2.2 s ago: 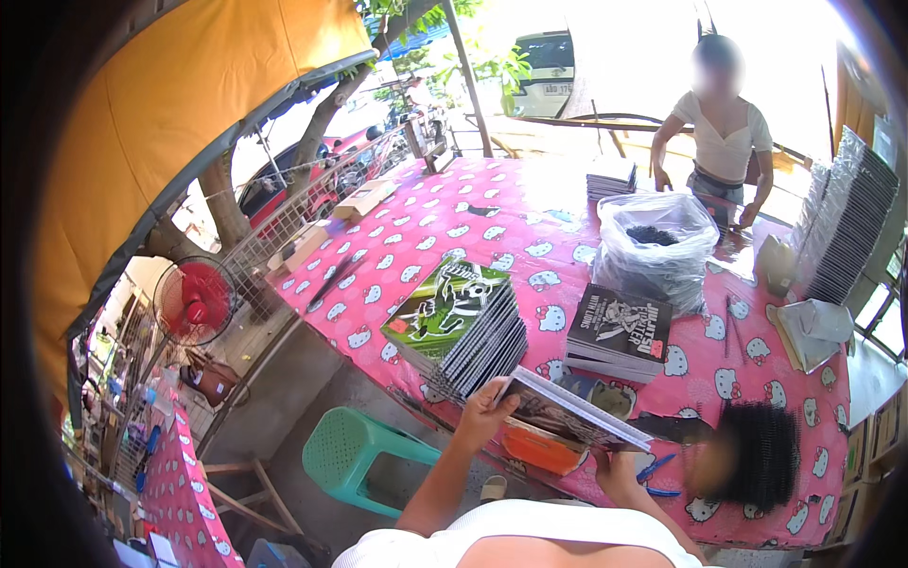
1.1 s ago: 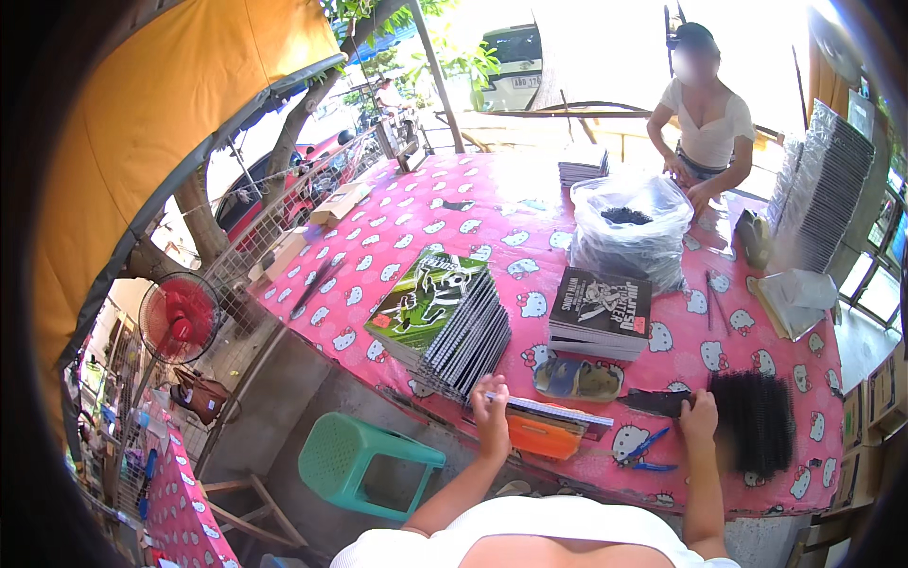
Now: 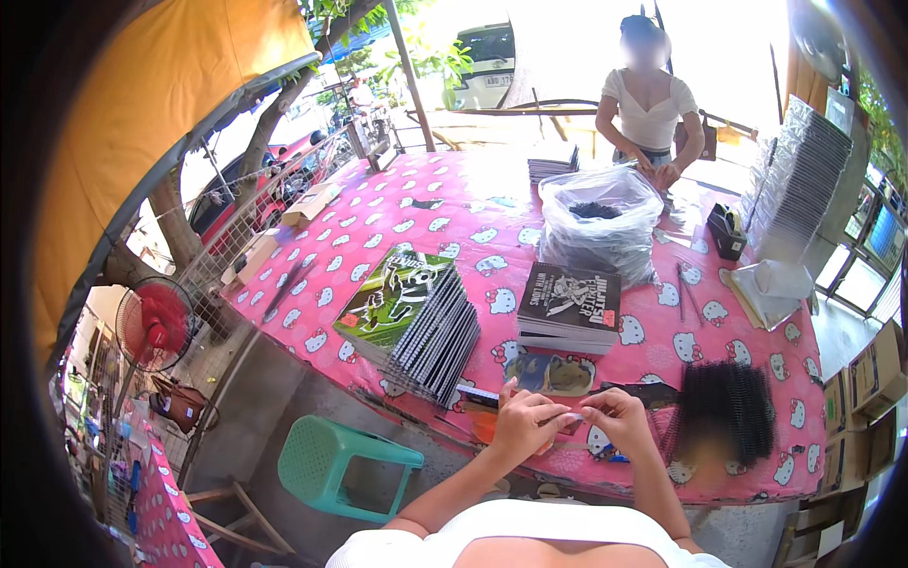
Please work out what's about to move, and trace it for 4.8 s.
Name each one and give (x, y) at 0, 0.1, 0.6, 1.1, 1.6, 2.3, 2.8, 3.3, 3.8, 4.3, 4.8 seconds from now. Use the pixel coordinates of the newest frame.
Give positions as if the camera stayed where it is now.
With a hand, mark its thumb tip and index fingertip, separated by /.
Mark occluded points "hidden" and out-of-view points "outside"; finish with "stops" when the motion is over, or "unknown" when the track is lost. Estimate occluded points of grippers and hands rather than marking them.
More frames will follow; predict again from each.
small blue sandal: (550, 373) (550, 373) (550, 373) (550, 373) (550, 373) (550, 373) (550, 373) (550, 371) (636, 361) (595, 383) (544, 370)
black spiral binding coil: (603, 416) (602, 416) (593, 407) (589, 416) (586, 414) (574, 414) (569, 413) (562, 412) (556, 411) (550, 411) (541, 396)
left hand: (571, 418)/(563, 412) (572, 420)/(563, 413) (565, 409)/(558, 400) (560, 414)/(557, 410) (556, 418)/(554, 410) (553, 420)/(545, 389) (552, 421)/(547, 388) (537, 411)/(530, 387) (537, 413)/(519, 399) (533, 410)/(519, 398) (519, 400)/(502, 375)
right hand: (583, 411)/(584, 402) (582, 418)/(581, 410) (582, 418)/(580, 402) (575, 419)/(582, 406) (573, 415)/(577, 409) (563, 416)/(570, 407) (563, 413)/(569, 404) (571, 389)/(578, 373) (617, 382)/(610, 361) (590, 400)/(579, 377) (571, 375)/(556, 357)

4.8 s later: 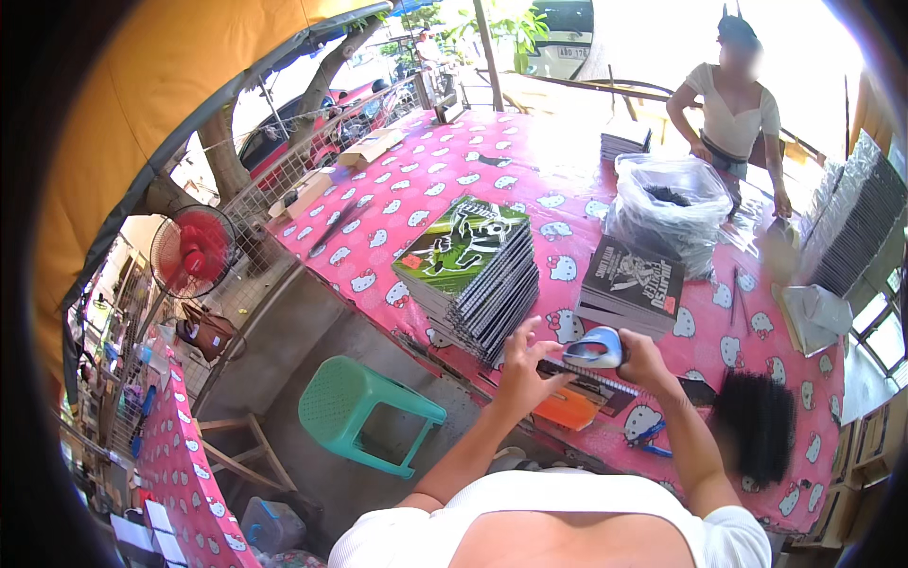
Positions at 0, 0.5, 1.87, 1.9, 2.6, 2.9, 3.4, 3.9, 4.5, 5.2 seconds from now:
black Jiujitsu notebook: (579, 383) (568, 384) (574, 384) (574, 384) (593, 337) (458, 240) stops
black Jiujitsu notebook: (633, 277) (633, 277) (633, 277) (633, 277) (633, 277) (633, 277) (633, 277) (669, 284) (576, 366) (570, 382)
small blue sandal: (596, 349) (574, 332) (598, 349) stops
black spiral binding coil: (593, 375) (575, 376) (597, 380) (597, 380) (604, 311) (433, 211) (417, 235) hidden hidden hidden
left hand: (567, 375)/(557, 346) (519, 355)/(518, 339) (564, 374)/(572, 362) (563, 375)/(571, 362) (542, 313)/(536, 292) (400, 234)/(395, 232) (358, 257)/(368, 252) (529, 338)/(521, 315) (537, 355)/(530, 340) (528, 365)/(508, 341)
right hand: (621, 360)/(609, 338) (587, 353)/(575, 327) (576, 377)/(586, 363) (576, 376)/(585, 364) (550, 437)/(563, 401) (537, 222)/(541, 216) (559, 218)/(575, 202) (690, 306)/(706, 300) (611, 393)/(618, 380) (602, 427)/(629, 384)

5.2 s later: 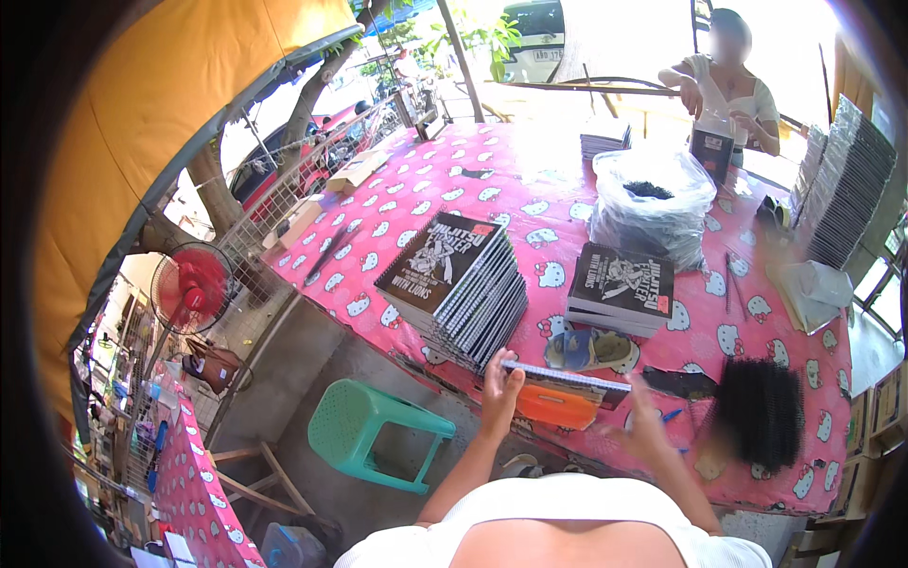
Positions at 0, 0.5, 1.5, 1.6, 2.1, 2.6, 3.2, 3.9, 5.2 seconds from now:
black spiral binding coil: hidden (726, 377) (657, 385) (653, 385) (652, 379) (655, 385) (648, 385) (648, 385) (637, 388)
left hand: (522, 370)/(503, 348) (612, 399)/(599, 343) (619, 391)/(611, 381) (618, 392)/(609, 383) (622, 394)/(609, 384) (624, 391)/(612, 381) (622, 391)/(611, 385) (620, 386)/(607, 378) (605, 386)/(606, 373)
right hand: (605, 425)/(628, 379) (716, 388)/(726, 385) (639, 381)/(636, 372) (631, 378)/(634, 376) (638, 379)/(644, 373) (640, 393)/(639, 384) (640, 390)/(636, 382) (634, 395)/(631, 382) (624, 381)/(628, 374)

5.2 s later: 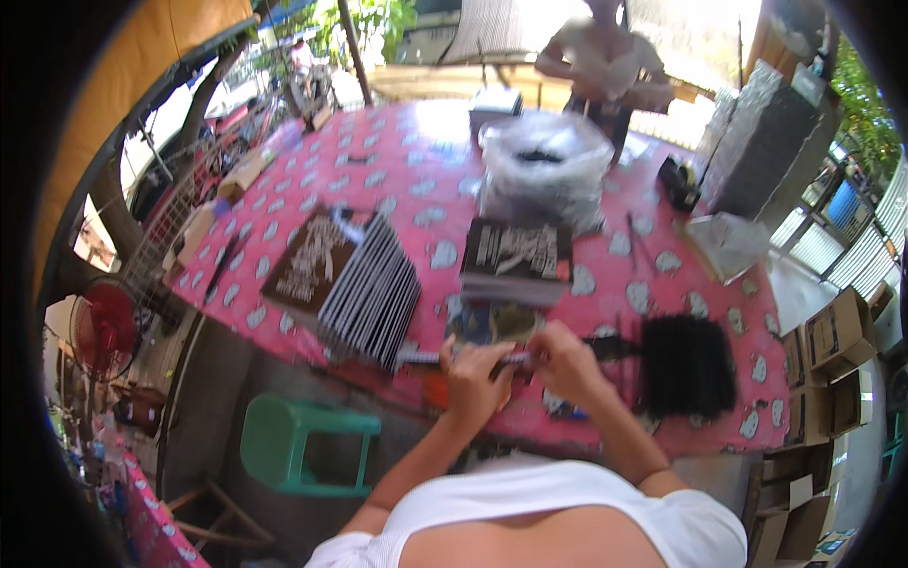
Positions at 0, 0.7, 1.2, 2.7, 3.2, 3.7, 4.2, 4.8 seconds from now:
black Jiujitsu notebook: (461, 362) (464, 362) (457, 366) (469, 363) (475, 362) (467, 365) (472, 361) (451, 343)
small blue sandal: (495, 322) (495, 322) (495, 322) (500, 327) (486, 314) (463, 321) (446, 325) (504, 332)
black spiral binding coil: (546, 361) (526, 356) (502, 363) (484, 357) (484, 350) (479, 354) (472, 349) (465, 331)
left hand: (512, 364)/(510, 350) (508, 361)/(503, 360) (505, 367)/(493, 353) (480, 362)/(460, 341) (452, 357)/(432, 343) (418, 356)/(400, 340) (409, 359)/(404, 344) (431, 388)/(408, 389)
right hand: (531, 356)/(534, 348) (522, 357)/(528, 351) (522, 377)/(531, 366) (523, 347)/(505, 319) (499, 335)/(485, 310) (475, 341)/(450, 321) (477, 335)/(469, 317) (569, 421)/(572, 386)

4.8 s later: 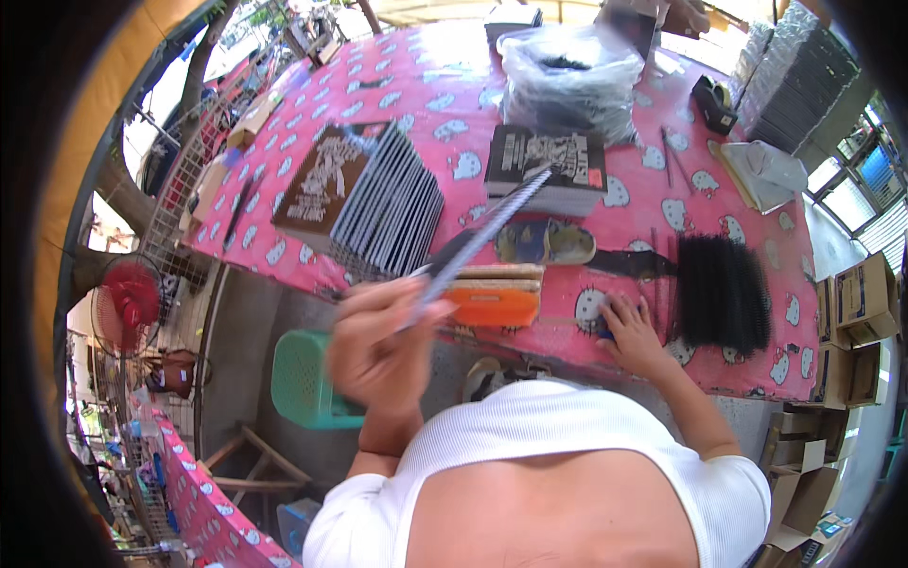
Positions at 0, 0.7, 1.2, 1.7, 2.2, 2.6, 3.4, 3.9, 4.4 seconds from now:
black Jiujitsu notebook: (468, 248) (492, 267) (492, 271) (460, 265) (334, 180) stops
blue-handled pliers: (607, 324) (554, 320) (558, 334) (609, 317) stops
black spiral binding coil: (485, 234) (539, 273) (539, 276) hidden hidden hidden hidden hidden hidden
left hand: (448, 303)/(419, 305) (517, 309)/(515, 295) (513, 308)/(517, 297) (415, 271)/(399, 259) (257, 224)/(280, 206) (249, 236)/(248, 239) (515, 313)/(497, 250) (535, 314)/(516, 255) (570, 311)/(561, 257)
right hand: (601, 343)/(605, 305) (555, 337)/(560, 307) (563, 337)/(558, 329) (525, 278)/(475, 246) (376, 143)/(376, 121) (406, 138)/(422, 105) (525, 320)/(524, 303) (548, 326)/(546, 302) (567, 320)/(567, 299)

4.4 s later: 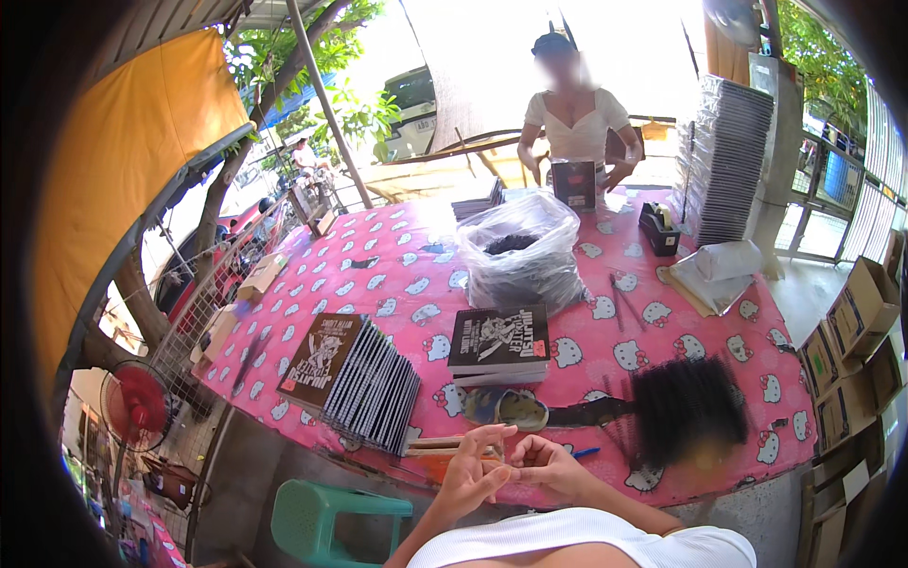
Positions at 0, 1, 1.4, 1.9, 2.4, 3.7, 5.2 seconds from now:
black Jiujitsu notebook: (499, 337) (499, 337) (499, 337) (497, 339) (524, 330) (474, 441) (467, 443)
left hand: (505, 468)/(499, 426) (498, 464)/(499, 425) (476, 466)/(475, 431) (466, 459)/(450, 425) (498, 455)/(483, 427) (440, 441)/(401, 410) (522, 452)/(515, 422)
right hand: (514, 474)/(515, 458) (506, 463)/(505, 450) (529, 386)/(532, 381) (535, 336)/(560, 322) (552, 340)/(574, 319) (523, 458)/(525, 435) (616, 381)/(615, 375)

